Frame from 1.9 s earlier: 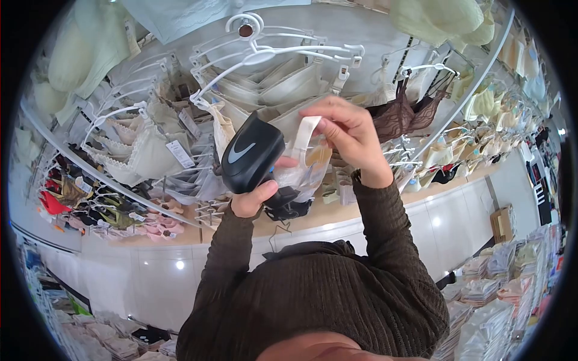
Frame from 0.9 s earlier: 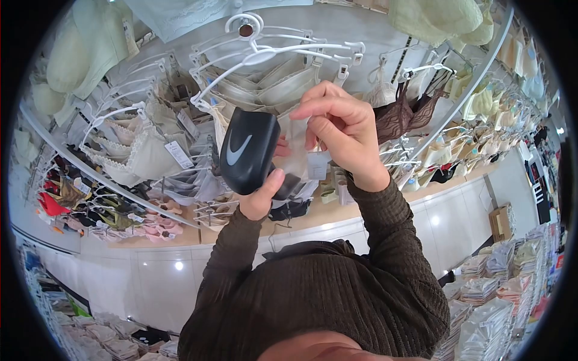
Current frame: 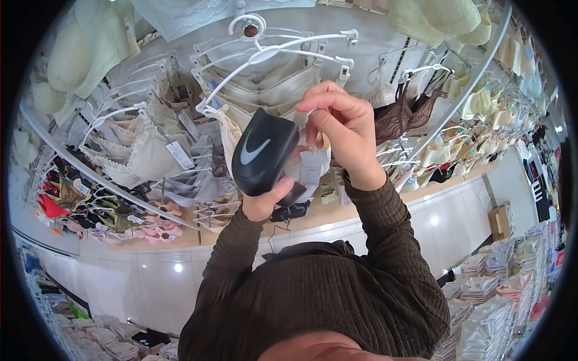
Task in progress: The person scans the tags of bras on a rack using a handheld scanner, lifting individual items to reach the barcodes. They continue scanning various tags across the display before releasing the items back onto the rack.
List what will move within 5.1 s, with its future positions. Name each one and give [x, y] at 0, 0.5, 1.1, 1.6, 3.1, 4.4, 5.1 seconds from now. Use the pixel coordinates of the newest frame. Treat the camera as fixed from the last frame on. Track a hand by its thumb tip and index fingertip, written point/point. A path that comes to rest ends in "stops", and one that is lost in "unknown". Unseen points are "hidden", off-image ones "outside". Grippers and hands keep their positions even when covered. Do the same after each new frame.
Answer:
black handheld barcode scanner: [264, 153] [247, 148] [252, 153] [252, 158] [257, 155] [280, 154] [290, 163]
cream lace bra: [300, 164] [293, 164] [296, 167] [294, 173] [294, 170] [306, 178] [248, 161]
left hand: [289, 182]/[286, 143] [273, 175]/[285, 141] [278, 183]/[281, 145] [278, 190]/[282, 149] [279, 188]/[288, 157] [297, 191]/[304, 149] [309, 195]/[308, 153]
right hand: [313, 112]/[300, 111] [316, 129]/[307, 113] [321, 136]/[308, 126] [314, 139]/[304, 130] [305, 140]/[292, 127] [338, 124]/[324, 121] [337, 129]/[327, 131]

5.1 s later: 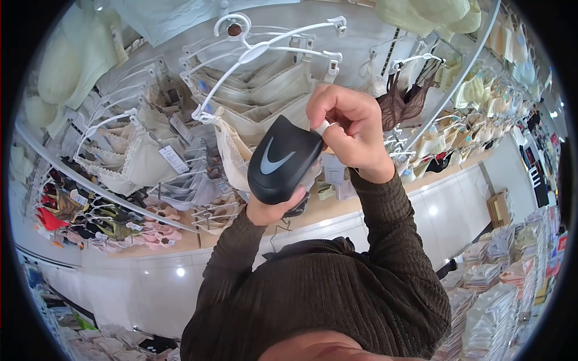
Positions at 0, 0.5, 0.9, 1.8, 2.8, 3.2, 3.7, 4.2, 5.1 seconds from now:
black handheld barcode scanner: [283, 161] [259, 149] [264, 144] [261, 141] [254, 150] [261, 155] [261, 153] [254, 155] [253, 138]
cream lace bra: [240, 161] [300, 170] [303, 165] [297, 162] [293, 158] [298, 162] [299, 167] [296, 162] [288, 154]
white plastic clip hanger: [253, 52] [253, 52] [253, 52] [253, 52] [253, 52] [253, 52] [253, 52] [253, 52] [239, 60]
left hand: [304, 192]/[301, 149] [280, 184]/[296, 153] [286, 176]/[295, 142] [284, 171]/[295, 145] [283, 172]/[281, 136] [288, 178]/[289, 145] [285, 183]/[291, 153] [281, 182]/[279, 143] [276, 165]/[279, 128]
right hand: [328, 124]/[318, 126] [328, 144]/[308, 130] [318, 138]/[309, 127] [308, 145]/[301, 131] [306, 141]/[305, 126] [304, 140]/[302, 132] [303, 147]/[306, 144] [324, 113]/[326, 106] [331, 87]/[339, 87]

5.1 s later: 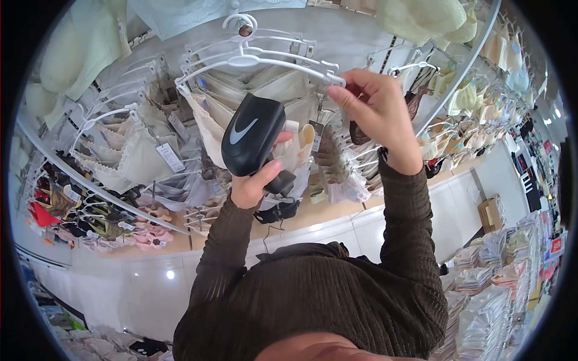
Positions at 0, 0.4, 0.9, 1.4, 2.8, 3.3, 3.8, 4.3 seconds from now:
black handheld barcode scanner: [254, 137] [263, 116] [265, 113] [260, 111] [183, 158] [175, 174] [183, 181] [190, 185]
cream lace bra: [289, 153] [215, 137] [213, 132] [209, 131] [259, 150] [263, 152] [265, 152] [260, 153]
left hand: [277, 164]/[280, 128] [280, 151]/[283, 109] [282, 148]/[287, 105] [280, 145]/[291, 111] [203, 168]/[202, 158] [198, 180]/[195, 174] [206, 187]/[202, 177] [212, 192]/[206, 180]
right hand: [333, 90]/[340, 90] [313, 102]/[318, 107] [310, 103]/[313, 105] [309, 104]/[312, 107] [317, 141]/[312, 130] [326, 150]/[328, 133] [325, 152]/[325, 142] [324, 159]/[324, 153]

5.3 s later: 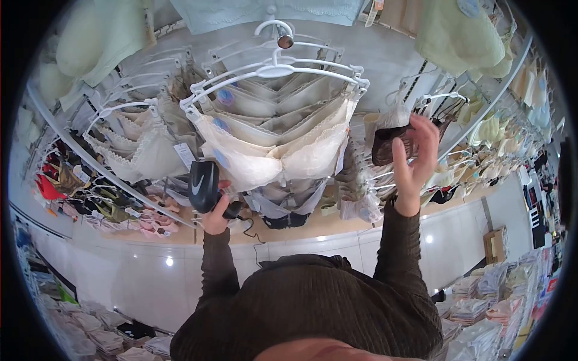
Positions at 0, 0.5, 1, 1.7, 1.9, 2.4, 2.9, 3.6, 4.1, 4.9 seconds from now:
black handheld barcode scanner: [206, 186] [199, 195] [181, 192] [169, 169] [171, 165] [168, 168] [169, 165] [173, 169] [182, 173] [200, 201]
cream lace bra: [280, 161] [278, 160] [266, 169] [269, 175] [268, 176] [266, 164] [267, 163] [280, 155] [275, 160] [377, 176]
white plastic clip hanger: [275, 70] [276, 70] [275, 71] [275, 71] [275, 71] [271, 71] [271, 70] [281, 69] [275, 72] [433, 71]
left hand: [226, 197]/[220, 181] [222, 208]/[218, 192] [207, 203]/[205, 180] [196, 191]/[203, 147] [196, 185]/[200, 144] [195, 184]/[193, 142] [198, 181]/[187, 140] [202, 186]/[202, 155] [203, 187]/[202, 166] [225, 225]/[233, 203]
right hand: [398, 139]/[418, 117] [352, 92]/[360, 76] [239, 159]/[236, 137] [218, 149]/[220, 140] [216, 135]/[212, 120] [188, 129]/[186, 117] [189, 128]/[188, 119] [335, 77]/[340, 64] [342, 85]/[353, 78] [486, 112]/[483, 120]

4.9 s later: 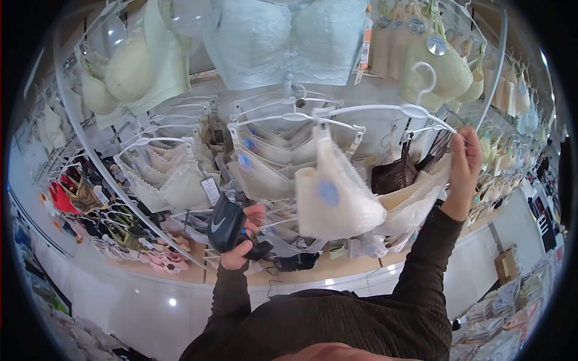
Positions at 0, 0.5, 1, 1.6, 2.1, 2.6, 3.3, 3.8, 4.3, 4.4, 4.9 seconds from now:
black handheld barcode scanner: [228, 225] [248, 220] [251, 231] [232, 243] [230, 248] [236, 247] [238, 249] [244, 247] [225, 217] [224, 215] [253, 233]
cream lace bra: [375, 206] [440, 184] [396, 117] [366, 58] hidden hidden hidden hidden hidden hidden hidden
white plastic clip hanger: [414, 111] [475, 96] [418, 41] hidden hidden hidden hidden hidden hidden hidden hidden
beige bra with gray tag on hanger: [275, 180] [275, 180] [275, 180] [275, 180] [275, 180] [275, 180] [275, 180] [275, 180] [275, 180] [275, 180] [296, 180]
left hand: [248, 245]/[256, 229] [266, 241]/[276, 226] [269, 252]/[276, 238] [252, 262]/[256, 247] [253, 261]/[251, 238] [258, 261]/[256, 236] [259, 262]/[261, 245] [263, 260]/[264, 248] [247, 230]/[245, 210] [246, 227]/[245, 212] [270, 249]/[274, 230]
right hand: [456, 133]/[455, 141] [517, 134]/[514, 138] [437, 53]/[444, 59] outside outside outside outside outside [435, 76]/[424, 52] [420, 129]/[421, 96] [338, 190]/[337, 176]

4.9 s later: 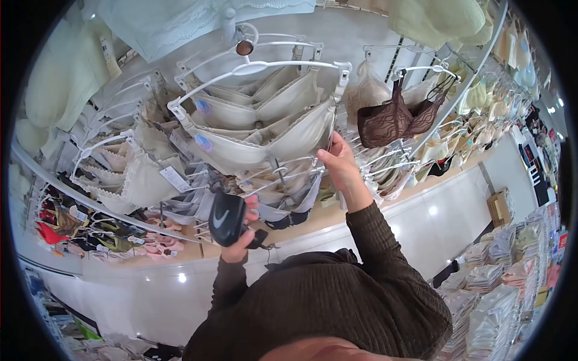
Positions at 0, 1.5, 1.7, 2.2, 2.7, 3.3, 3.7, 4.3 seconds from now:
black handheld barcode scanner: [228, 219] [306, 223] [305, 223] [307, 224] [316, 223] [320, 211] [333, 203] [328, 200]
left hand: [252, 235]/[252, 210] [319, 248]/[317, 237] [317, 246]/[315, 241] [322, 249]/[319, 241] [328, 246]/[326, 236] [332, 232]/[328, 217] [348, 225]/[343, 211] [339, 222]/[338, 209]
right hand: [321, 149]/[318, 129] [330, 171]/[326, 163] [327, 175]/[325, 163] [339, 171]/[334, 156] [350, 103]/[342, 95] [313, 91]/[304, 80] [313, 102]/[307, 96] [333, 84]/[329, 84]

